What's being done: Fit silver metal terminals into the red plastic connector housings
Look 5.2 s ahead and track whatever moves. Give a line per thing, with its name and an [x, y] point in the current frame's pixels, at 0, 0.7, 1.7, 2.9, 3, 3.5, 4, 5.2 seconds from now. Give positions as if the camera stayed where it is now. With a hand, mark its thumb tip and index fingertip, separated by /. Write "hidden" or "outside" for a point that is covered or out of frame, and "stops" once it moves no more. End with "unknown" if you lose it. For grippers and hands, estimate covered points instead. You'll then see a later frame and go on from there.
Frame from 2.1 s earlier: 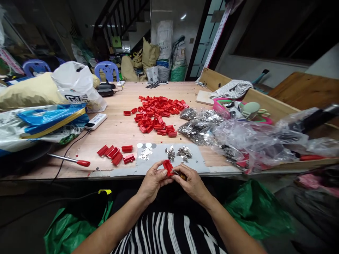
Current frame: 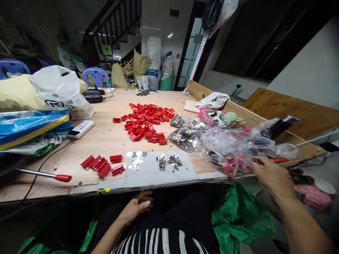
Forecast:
red plastic connector housing: hidden hidden [144, 185] [142, 194] [142, 194] [137, 188] [137, 181] [141, 186]
small yellow-handled screwdriver: [235, 165] [186, 154] [154, 180] [166, 156] [166, 155] [166, 154] [151, 177] [153, 175]
left hand: [149, 201]/[152, 193] [150, 201]/[152, 193] [146, 198]/[148, 185] [144, 196]/[140, 188] [144, 196]/[140, 188] [139, 191]/[135, 181] [139, 186]/[137, 176] [143, 190]/[142, 180]

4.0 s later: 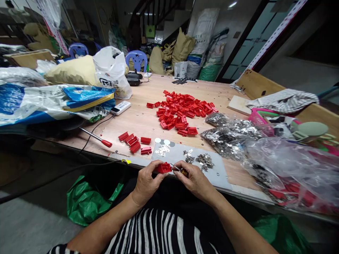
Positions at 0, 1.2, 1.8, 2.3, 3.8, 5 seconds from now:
red plastic connector housing: [164, 168] [168, 174] [169, 178] [158, 167] [154, 164] [160, 166]
small yellow-handled screwdriver: [179, 169] [181, 169] [180, 172] [173, 158] [170, 156] [173, 169]
left hand: [166, 173]/[165, 163] [169, 178]/[171, 169] [170, 185]/[169, 174] [160, 172]/[156, 164] [151, 162]/[152, 159] [162, 168]/[161, 156]
right hand: [176, 171]/[173, 172] [173, 172]/[177, 172] [174, 178]/[175, 174] [166, 160]/[166, 160] [165, 158]/[164, 158] [170, 172]/[166, 167]

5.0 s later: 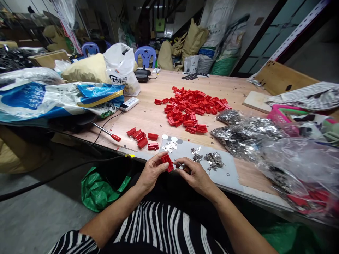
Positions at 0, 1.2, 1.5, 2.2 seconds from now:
left hand: [169, 164]/[168, 152] [170, 164]/[172, 155] [170, 164]/[169, 156] [166, 156]/[170, 157]

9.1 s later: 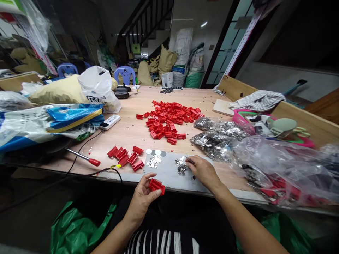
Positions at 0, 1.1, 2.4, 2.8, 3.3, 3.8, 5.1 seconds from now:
red plastic connector housing: [157, 186] [151, 182] [159, 199] [159, 200] [159, 200] [161, 205] [154, 189]
small yellow-handled screwdriver: [190, 161] [166, 178] [167, 190] [168, 192] [177, 184] [172, 191] [168, 182]
left hand: [161, 189]/[156, 175] [154, 185]/[153, 174] [156, 189]/[164, 186] [158, 192]/[165, 196] [157, 190]/[164, 181] [162, 194]/[167, 187] [149, 187]/[152, 182]
right hand: [188, 162]/[186, 163] [164, 180]/[162, 180] [167, 192]/[162, 192] [165, 194]/[161, 196] [167, 189]/[165, 189] [164, 198]/[166, 195] [159, 189]/[158, 181]

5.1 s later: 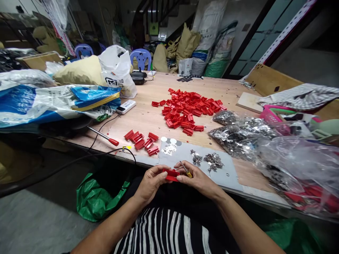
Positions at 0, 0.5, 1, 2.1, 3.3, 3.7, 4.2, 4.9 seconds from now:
red plastic connector housing: [172, 175] [160, 163] [160, 162] [167, 164] [165, 160] [165, 160] [161, 160] [167, 165]
small yellow-handled screwdriver: [186, 171] [169, 149] [175, 148] [180, 167] [173, 164] [175, 163] [179, 162] [176, 165]
left hand: [167, 172]/[170, 168] [161, 167]/[157, 158] [161, 165]/[158, 156] [168, 163]/[168, 152] [169, 165]/[171, 154] [168, 164]/[171, 154] [168, 162]/[164, 154] [165, 159]/[165, 161]
right hand: [178, 175]/[175, 168] [166, 151]/[166, 151] [173, 150]/[173, 149] [176, 169]/[174, 170] [176, 165]/[171, 164] [175, 167]/[170, 167] [179, 163]/[174, 159] [175, 162]/[167, 160]

